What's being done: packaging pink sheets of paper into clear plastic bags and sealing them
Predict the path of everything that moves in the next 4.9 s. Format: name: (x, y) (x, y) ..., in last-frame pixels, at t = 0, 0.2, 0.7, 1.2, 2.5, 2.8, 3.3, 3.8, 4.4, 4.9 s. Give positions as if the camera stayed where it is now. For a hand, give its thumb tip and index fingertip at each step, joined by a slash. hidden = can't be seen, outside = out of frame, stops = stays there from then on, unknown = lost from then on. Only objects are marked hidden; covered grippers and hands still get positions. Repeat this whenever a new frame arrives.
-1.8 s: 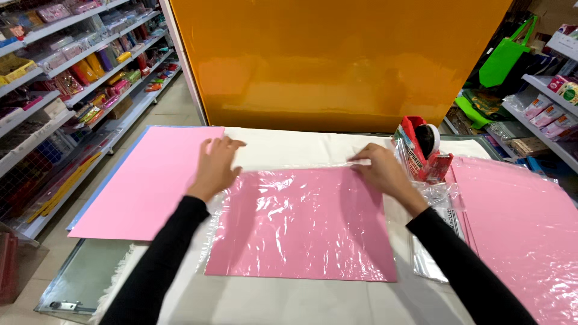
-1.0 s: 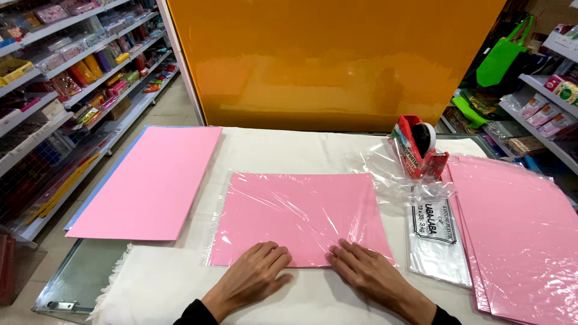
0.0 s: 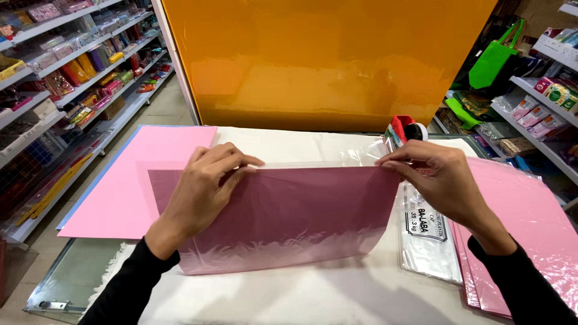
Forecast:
pink sheet in clear plastic bag: (280, 217) (283, 216) (293, 212) (298, 158) (288, 206) stops
left hand: (251, 168)/(261, 169) (260, 172)/(256, 177) (222, 164)/(233, 165) (230, 175)/(232, 174) (210, 255)/(211, 250) (211, 255)/(207, 255) (229, 262)/(227, 250) (279, 252)/(277, 254) (266, 251)/(286, 239) (271, 252)/(284, 254)
right hand: (386, 165)/(381, 164) (377, 179)/(369, 154) (381, 164)/(372, 160) (375, 172)/(377, 171) (361, 252)/(358, 238) (347, 248)/(350, 249) (352, 247)/(353, 249) (335, 261)/(340, 247) (334, 245)/(337, 245) (343, 234)/(339, 233)

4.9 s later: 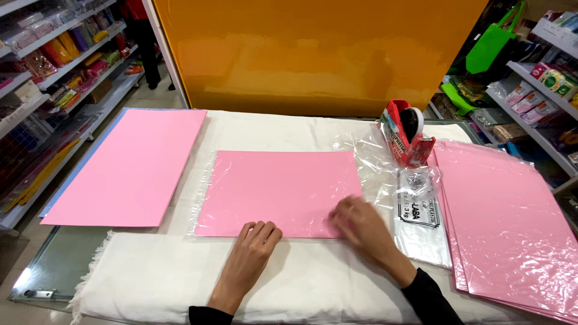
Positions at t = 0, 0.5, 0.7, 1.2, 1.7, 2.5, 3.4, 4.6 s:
left hand: (263, 237)/(276, 239) (272, 239)/(274, 243) (269, 239)/(273, 243) (269, 240)/(272, 244) (266, 242)/(273, 242) (267, 244)/(275, 243) (273, 244)/(273, 244) (192, 235)/(192, 235)
right hand: (335, 219)/(331, 218) (353, 206)/(361, 196) (354, 207)/(360, 197) (341, 182)/(359, 160) (349, 170)/(353, 170) (342, 174)/(337, 175) (294, 253)/(299, 243) (340, 242)/(345, 245)

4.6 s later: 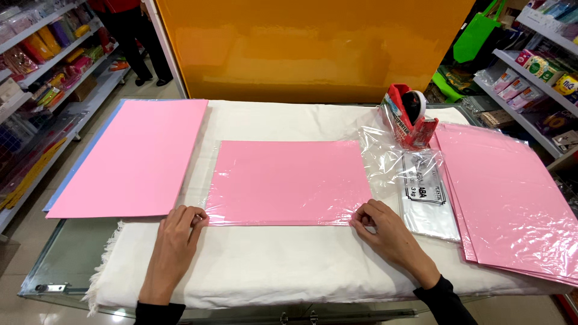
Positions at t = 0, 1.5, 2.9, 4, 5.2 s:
left hand: (205, 222)/(205, 222) (312, 252)/(305, 223) (311, 253)/(305, 223) (311, 250)/(302, 220) (311, 247)/(312, 219)
right hand: (353, 222)/(357, 225) (426, 114)/(427, 116) (428, 143)/(426, 142) (320, 212)/(341, 217) (319, 225)/(348, 208)

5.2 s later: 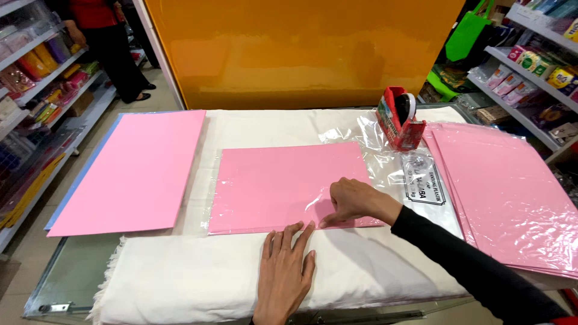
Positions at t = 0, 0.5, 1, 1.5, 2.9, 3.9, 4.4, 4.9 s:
left hand: (313, 253)/(314, 225) (315, 254)/(314, 225) (315, 254)/(314, 225) (315, 255)/(312, 225) (275, 257)/(267, 231) (272, 251)/(271, 223) stops
right hand: (321, 230)/(349, 212) (426, 101)/(432, 110) (412, 117)/(419, 117) (413, 136)/(412, 141) (272, 217)/(280, 225) (277, 224)/(297, 223) (283, 226)/(313, 210) (416, 106)/(418, 116)

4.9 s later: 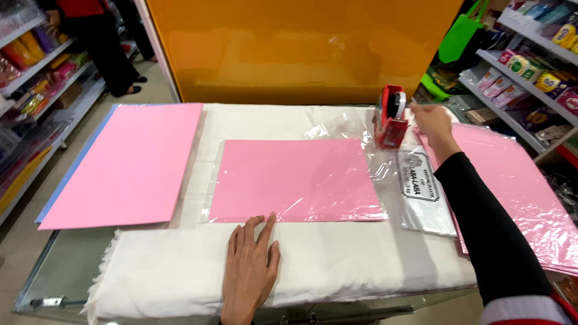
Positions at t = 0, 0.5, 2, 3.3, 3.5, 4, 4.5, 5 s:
left hand: (274, 245)/(273, 215) (273, 244)/(272, 215) (250, 246)/(249, 222) (229, 243)/(236, 217) (229, 242)/(236, 215) (234, 244)/(243, 215) stops
right hand: (413, 104)/(414, 114) (399, 115)/(402, 116) (280, 168)/(275, 170) (241, 219)/(263, 211) (242, 220)/(264, 201) (310, 164)/(294, 162) (389, 119)/(401, 119) (383, 128)/(383, 131)

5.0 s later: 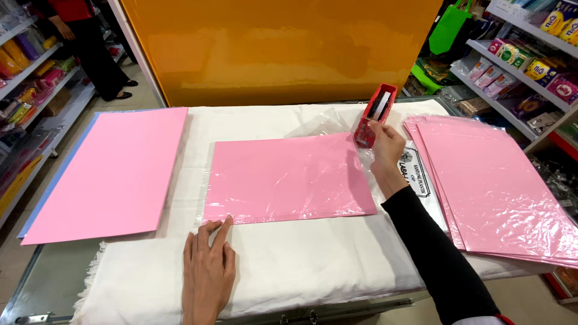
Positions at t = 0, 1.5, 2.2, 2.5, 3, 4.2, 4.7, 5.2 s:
pink sheet in clear plastic bag: (287, 178) (283, 180) (283, 179) (284, 178) (286, 178) (273, 178) stops
left hand: (224, 246)/(230, 219) (196, 252)/(199, 226) (196, 248)/(197, 218) (199, 247)/(195, 218) (198, 247)/(196, 219) (188, 202)/(174, 187) (188, 202)/(181, 190) (195, 205)/(193, 195)
right hand: (370, 123)/(371, 126) (207, 214)/(214, 221) (213, 214)/(220, 218) (208, 219)/(223, 205) (207, 220)/(222, 205) (369, 110)/(374, 115) (364, 115)/(366, 118) (334, 127)/(339, 131)

